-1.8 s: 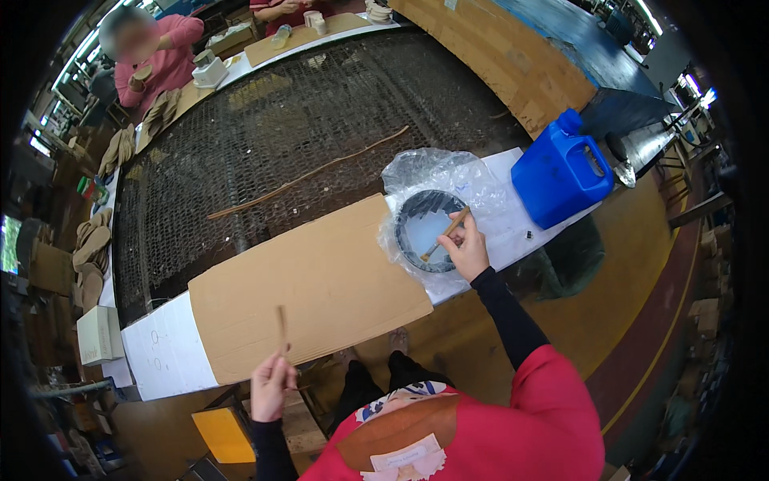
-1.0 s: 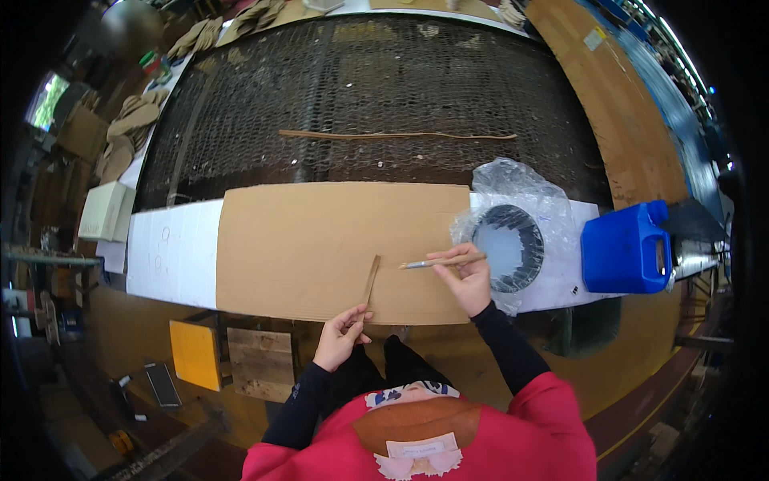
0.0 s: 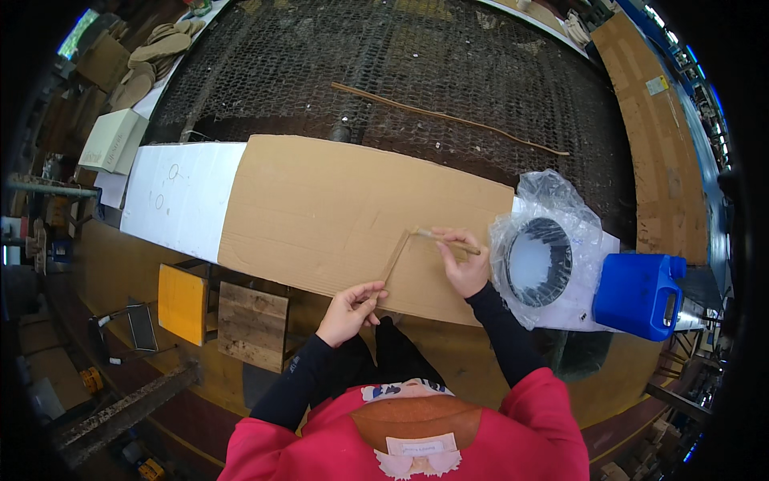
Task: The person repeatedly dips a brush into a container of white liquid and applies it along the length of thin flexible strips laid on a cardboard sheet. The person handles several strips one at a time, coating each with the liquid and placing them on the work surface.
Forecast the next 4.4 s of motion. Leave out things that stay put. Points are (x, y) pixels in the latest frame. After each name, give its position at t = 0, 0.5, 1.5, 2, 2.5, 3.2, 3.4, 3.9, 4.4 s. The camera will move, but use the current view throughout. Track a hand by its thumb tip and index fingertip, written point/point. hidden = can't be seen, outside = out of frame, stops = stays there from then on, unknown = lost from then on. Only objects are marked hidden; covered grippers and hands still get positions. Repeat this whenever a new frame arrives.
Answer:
wooden-handled brush: (446, 240) (437, 239) (431, 267) (496, 260) (553, 271) (545, 272) (512, 258) (456, 245) (456, 250)
thin brown flexible strip: (394, 261) (393, 261) (392, 259) (395, 259) (401, 246) (407, 251) (405, 256) stops
right hand: (442, 247)/(445, 244) (432, 245)/(438, 240) (423, 272)/(427, 267) (487, 263)/(499, 255) (548, 273)/(568, 261) (550, 267)/(556, 256) (506, 264)/(523, 251) (451, 249)/(460, 239) (450, 252)/(460, 241)

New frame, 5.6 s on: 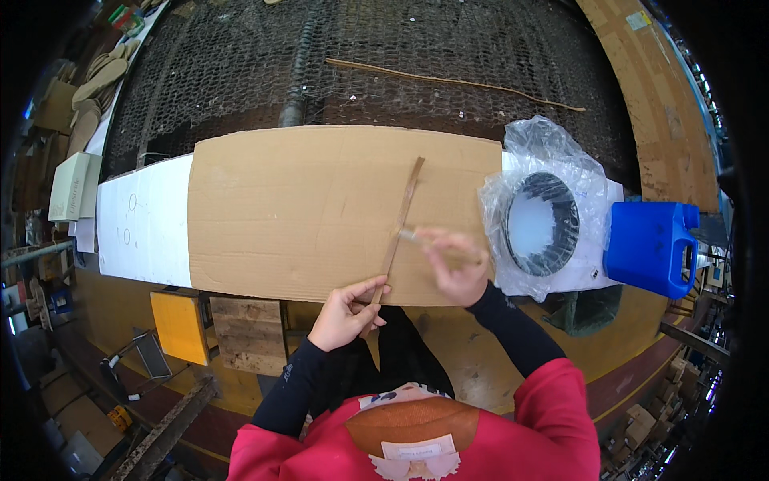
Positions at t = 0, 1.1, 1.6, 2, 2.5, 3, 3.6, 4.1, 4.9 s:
wooden-handled brush: (436, 244) (562, 232) (548, 230) (494, 220) (452, 203) (459, 195) (440, 222) (422, 270) (413, 274)
thin brown flexible strip: (395, 240) (398, 227) (401, 214) (397, 219) stops
right hand: (426, 251)/(431, 241) (559, 232)/(578, 219) (548, 229)/(558, 216) (489, 226)/(505, 211) (443, 208)/(453, 196) (445, 203)/(458, 188) (427, 232)/(441, 216) (418, 270)/(419, 262) (408, 276)/(410, 267)

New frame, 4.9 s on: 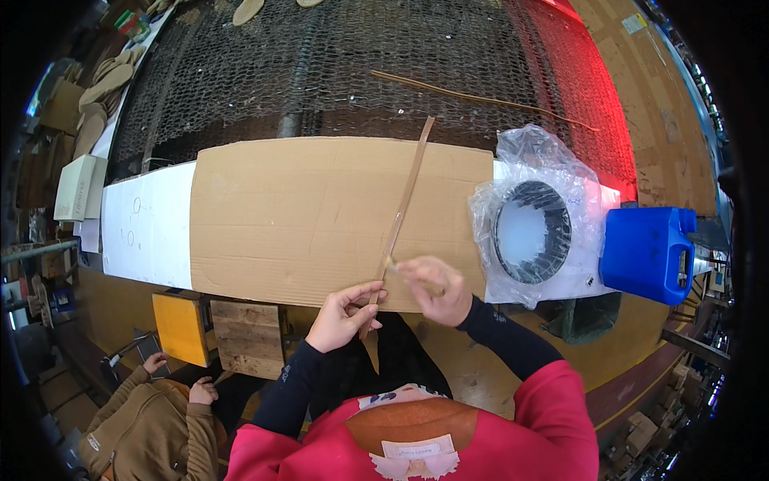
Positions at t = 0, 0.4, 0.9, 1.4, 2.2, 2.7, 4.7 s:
wooden-handled brush: (416, 278) (428, 291) (557, 243) (541, 236) (481, 223) (442, 209) (427, 243)
right hand: (411, 280)/(413, 271) (426, 286)/(430, 273) (552, 245)/(571, 230) (536, 238)/(552, 224) (474, 232)/(493, 211) (432, 216)/(444, 202) (419, 254)/(420, 247)

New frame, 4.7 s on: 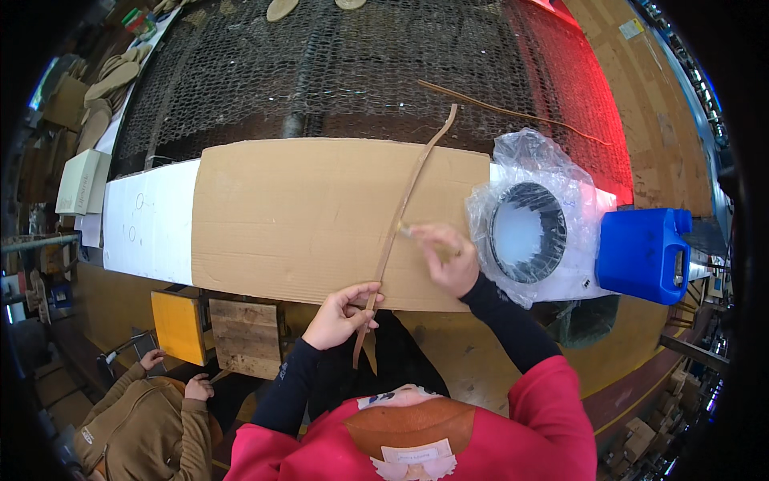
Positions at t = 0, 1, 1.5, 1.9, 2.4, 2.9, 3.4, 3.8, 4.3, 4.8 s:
wooden-handled brush: (429, 240) (409, 278) (518, 246) (542, 240) (535, 239) (448, 232) (440, 228) (446, 213) (429, 248) (412, 288)
thin brown flexible strip: hidden (396, 222) (397, 212) (399, 203) (401, 203) (400, 220) stops
right hand: (421, 251)/(422, 244) (406, 275)/(408, 263) (499, 252)/(519, 242) (537, 241)/(554, 227) (537, 234)/(542, 223) (439, 237)/(449, 224) (433, 234)/(441, 222) (437, 222)/(445, 211) (421, 259)/(423, 249) (412, 284)/(409, 277)

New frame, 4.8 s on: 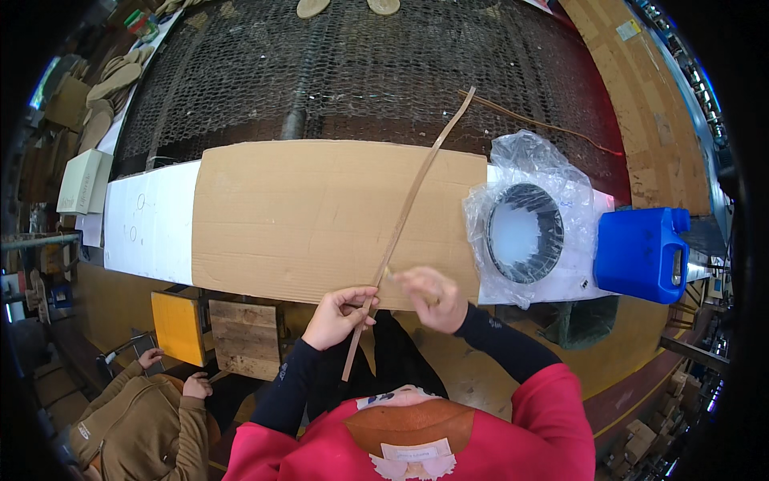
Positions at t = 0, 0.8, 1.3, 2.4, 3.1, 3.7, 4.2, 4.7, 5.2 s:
wooden-handled brush: (412, 286) (409, 288) (470, 260) (522, 239) (445, 218) (436, 230) (424, 257) (387, 299) (461, 278)
thin brown flexible strip: (402, 220) (401, 220) (398, 216) (412, 188) (413, 197) (412, 200) (412, 201) (413, 200) (423, 175)
left hand: (367, 307)/(375, 292) (366, 308)/(374, 292) (352, 312)/(360, 296) (362, 313)/(367, 291) (364, 316)/(370, 293) (365, 316)/(371, 297) (366, 314)/(371, 301) (363, 311)/(366, 306) (363, 307)/(368, 297)
right hand: (412, 282)/(409, 275) (406, 284)/(408, 275) (458, 268)/(475, 255) (526, 236)/(529, 223) (436, 226)/(445, 214) (427, 238)/(431, 225) (419, 262)/(419, 252) (391, 292)/(387, 284) (450, 284)/(465, 271)

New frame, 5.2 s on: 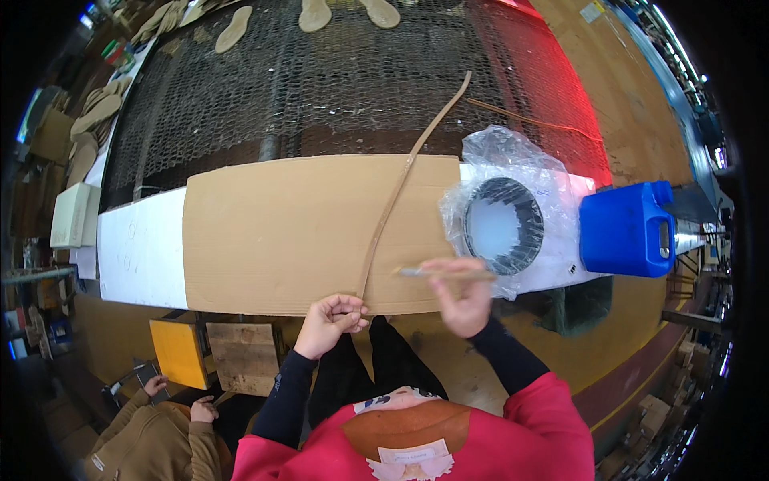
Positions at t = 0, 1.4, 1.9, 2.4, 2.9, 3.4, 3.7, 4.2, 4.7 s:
wooden-handled brush: (446, 274) (417, 251) (408, 270) (393, 298) (386, 296) (398, 282) (409, 312) (517, 235) (500, 238)
left hand: (357, 313)/(361, 303) (355, 309)/(358, 313) (356, 308)/(358, 312) (355, 308)/(358, 313) (355, 307)/(358, 312) (353, 306)/(355, 312) (351, 308)/(354, 311) (343, 307)/(347, 311) (343, 309)/(347, 311)
right hand: (435, 281)/(448, 267) (412, 258)/(417, 244) (403, 270)/(405, 258) (393, 290)/(390, 283) (389, 290)/(382, 284) (391, 294)/(387, 286) (408, 310)/(409, 304) (511, 238)/(524, 222) (498, 243)/(505, 223)

